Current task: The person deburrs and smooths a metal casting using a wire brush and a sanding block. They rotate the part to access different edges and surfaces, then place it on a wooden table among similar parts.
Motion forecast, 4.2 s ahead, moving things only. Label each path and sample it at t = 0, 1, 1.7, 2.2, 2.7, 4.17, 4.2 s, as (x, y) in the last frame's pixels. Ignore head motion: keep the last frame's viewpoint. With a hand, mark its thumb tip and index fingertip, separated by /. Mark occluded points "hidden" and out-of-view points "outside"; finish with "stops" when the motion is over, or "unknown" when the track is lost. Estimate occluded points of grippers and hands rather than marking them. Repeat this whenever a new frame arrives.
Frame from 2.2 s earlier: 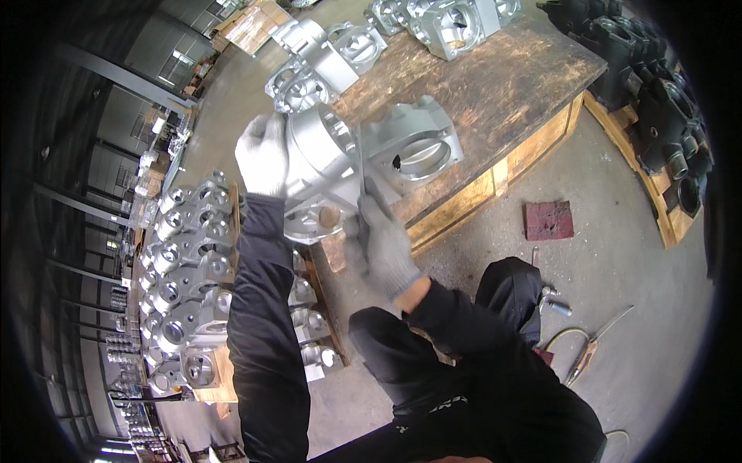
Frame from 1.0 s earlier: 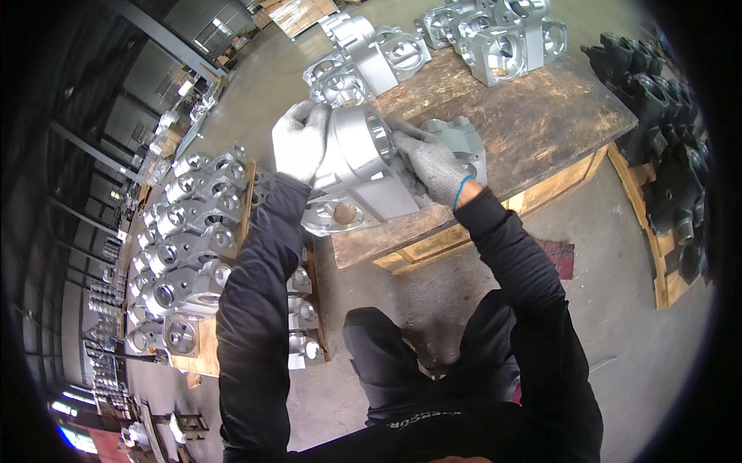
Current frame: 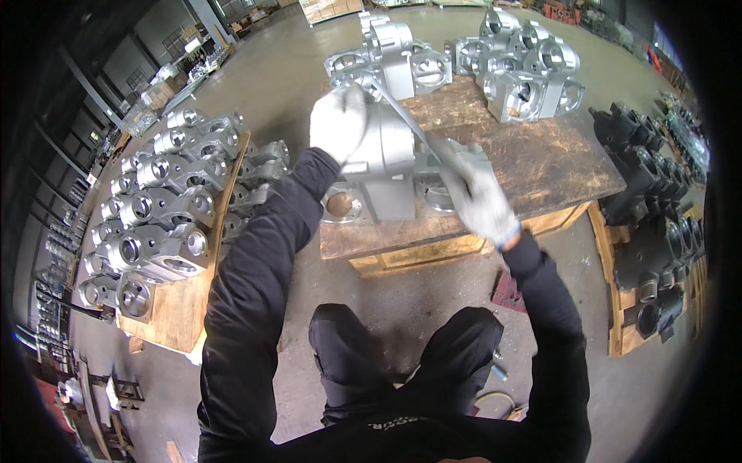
metal hand file: (414, 127) (419, 140) (415, 126) (420, 143) (424, 150) (412, 104) (420, 119)
left hand: (355, 87)/(361, 99) (361, 86)/(365, 94) (360, 86)/(363, 97) (362, 83)/(362, 90) (360, 82)/(355, 90) (343, 84)/(330, 76) (337, 87)/(323, 80)
right hand: (436, 154)/(423, 122) (405, 197)/(418, 166) (417, 179)/(424, 146) (396, 195)/(415, 167) (393, 196)/(401, 177) (440, 150)/(428, 128) (441, 151)/(429, 126)

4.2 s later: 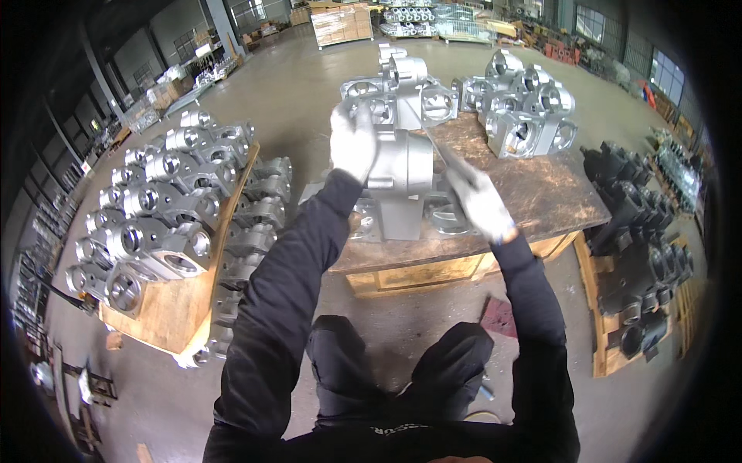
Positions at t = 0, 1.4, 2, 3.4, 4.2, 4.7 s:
silver metal casting: (400, 185) (378, 253) (374, 252) (368, 245) (360, 225) (358, 215)
metal hand file: (437, 148) (403, 275) (382, 284) (403, 262) (383, 206) (372, 164)
left hand: (369, 111)/(354, 103) (398, 331)/(400, 321) (395, 316)/(399, 308) (398, 293)/(400, 283) (393, 236)/(398, 235) (395, 182)/(397, 182)
right hand: (453, 177)/(443, 155) (439, 268)/(429, 271) (431, 288)/(411, 280) (423, 263)/(428, 251) (426, 214)/(415, 211) (421, 166)/(404, 159)

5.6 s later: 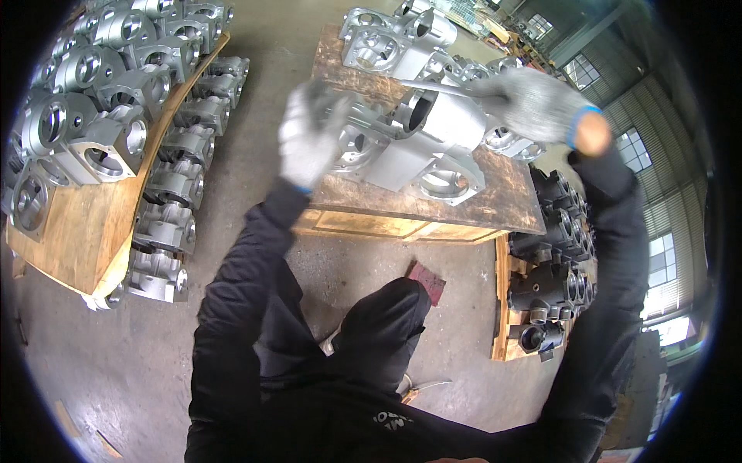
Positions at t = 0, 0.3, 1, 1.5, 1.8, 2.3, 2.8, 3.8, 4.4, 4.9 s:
silver metal casting: (406, 145) (404, 141) (400, 151) (402, 159) (405, 159) (403, 163) (401, 164) (398, 165) (399, 155) (394, 161)
metal hand file: (449, 89) (455, 85) (450, 124) (477, 155) (475, 165) (454, 166) (436, 163) (405, 165) (393, 153) (404, 181)
left hand: (354, 109)/(322, 86) (314, 133)/(298, 94) (310, 179)/(294, 131) (314, 188)/(294, 141) (317, 191)/(293, 143) (317, 193)/(294, 145) (314, 191)/(289, 147) (302, 193)/(276, 151) (301, 196)/(276, 152) (311, 193)/(285, 152)
right hand: (481, 103)/(472, 99) (486, 108)/(467, 89) (505, 148)/(483, 133) (508, 180)/(494, 164) (508, 189)/(491, 172) (501, 207)/(483, 184) (481, 211)/(465, 189) (443, 205)/(429, 188) (403, 209)/(406, 189) (407, 218)/(412, 198)

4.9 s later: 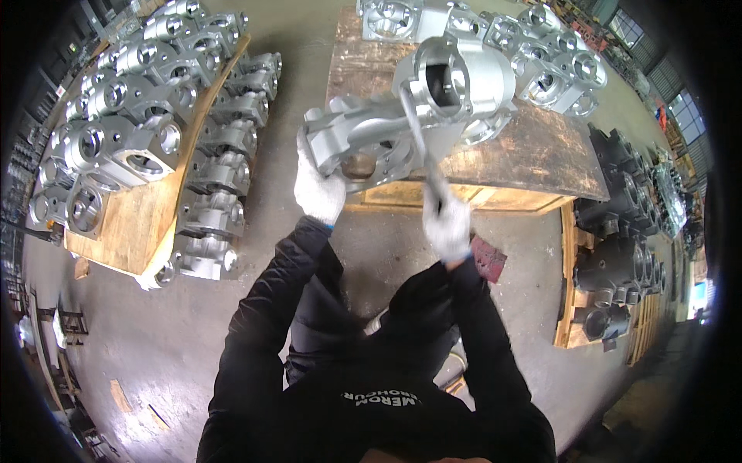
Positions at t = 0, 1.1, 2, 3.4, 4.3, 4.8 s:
metal hand file: (420, 139) (381, 129) (363, 155) (446, 162) (468, 154) (447, 151)
left hand: (333, 165)/(298, 128) (353, 168)/(309, 127) (361, 168)/(327, 146) (428, 147)/(439, 164) (443, 117)/(464, 145) (439, 113)/(458, 142)
right hand: (429, 178)/(432, 156) (390, 181)/(391, 147) (375, 191)/(370, 159) (476, 200)/(472, 191) (479, 172)/(485, 171) (483, 180)/(468, 151)

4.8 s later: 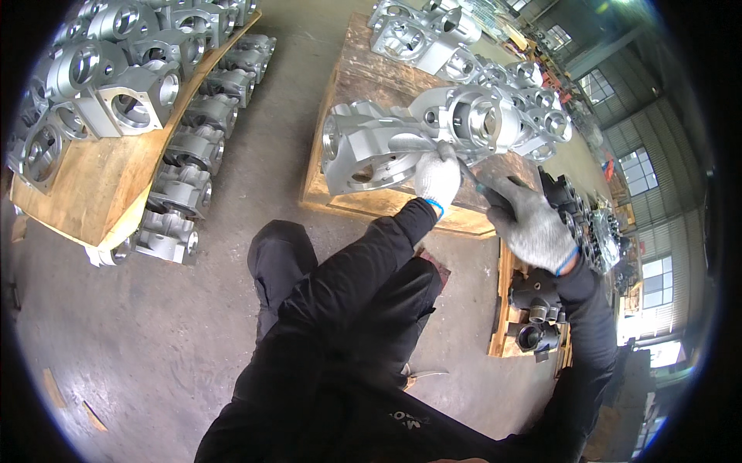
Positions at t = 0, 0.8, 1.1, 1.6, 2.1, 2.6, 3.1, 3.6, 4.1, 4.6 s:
silver metal casting: (423, 134) (415, 139) (410, 144) (415, 140) (407, 142) (406, 147) (409, 137) stops
metal hand file: (468, 174) (407, 115) (394, 123) (400, 117) (353, 105) (342, 108) (355, 94) (342, 103) (343, 91) (338, 90)
left hand: (448, 139)/(455, 166) (372, 162)/(382, 126) (375, 165)/(384, 127) (373, 164)/(385, 128) (373, 162)/(381, 127) (374, 163)/(384, 132) (362, 162)/(325, 130) (349, 162)/(334, 144) (345, 152)/(332, 135) (344, 144)/(332, 127)
right hand: (493, 201)/(485, 177) (416, 106)/(431, 109) (410, 114)/(419, 115) (416, 121)/(411, 116) (375, 106)/(380, 103) (363, 106)/(364, 105) (381, 102)/(380, 92) (373, 106)/(364, 99) (375, 96)/(367, 88) (384, 94)/(370, 87)

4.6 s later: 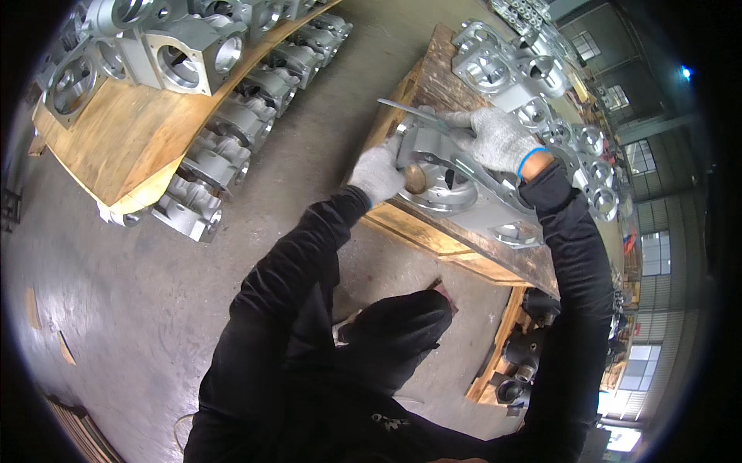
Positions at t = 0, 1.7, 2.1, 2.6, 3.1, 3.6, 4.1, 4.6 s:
silver metal casting: (478, 183) (483, 180) (477, 188) (471, 194) (459, 144) (490, 182) (501, 198) (512, 189)
metal hand file: (422, 115) (415, 118) (422, 121) (407, 129) (404, 143) (461, 161) (595, 229) (545, 241)
left hand: (406, 169)/(399, 146) (406, 170)/(400, 148) (407, 168)/(399, 148) (408, 167)/(401, 140) (407, 165)/(399, 144) (410, 179)/(394, 134) (406, 133)/(399, 105) (552, 142)/(554, 130)
right hand: (470, 137)/(456, 122) (466, 120)/(456, 111) (463, 146)/(455, 128) (456, 148)/(444, 137) (446, 177)/(435, 162) (498, 212)/(500, 179) (575, 264)/(572, 250) (528, 268)/(517, 265)

